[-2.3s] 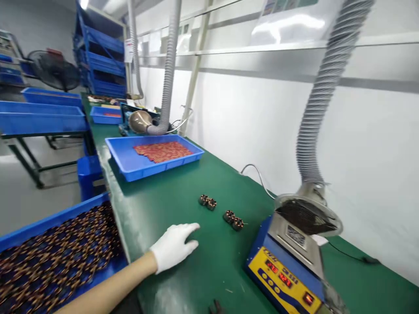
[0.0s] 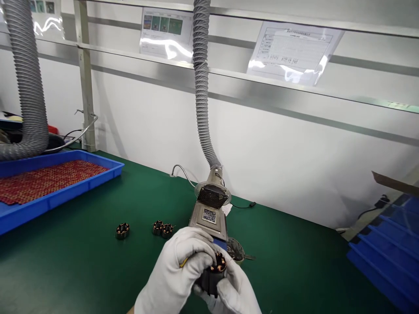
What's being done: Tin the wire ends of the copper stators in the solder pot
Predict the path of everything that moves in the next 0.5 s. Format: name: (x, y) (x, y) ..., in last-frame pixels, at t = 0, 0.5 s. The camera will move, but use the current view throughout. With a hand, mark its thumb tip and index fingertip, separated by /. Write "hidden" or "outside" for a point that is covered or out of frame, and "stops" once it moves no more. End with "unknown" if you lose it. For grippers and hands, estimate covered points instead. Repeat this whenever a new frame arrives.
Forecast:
left hand: (212, 249)/(214, 263) (225, 269)/(224, 266)
right hand: (220, 278)/(204, 245) (219, 268)/(203, 243)

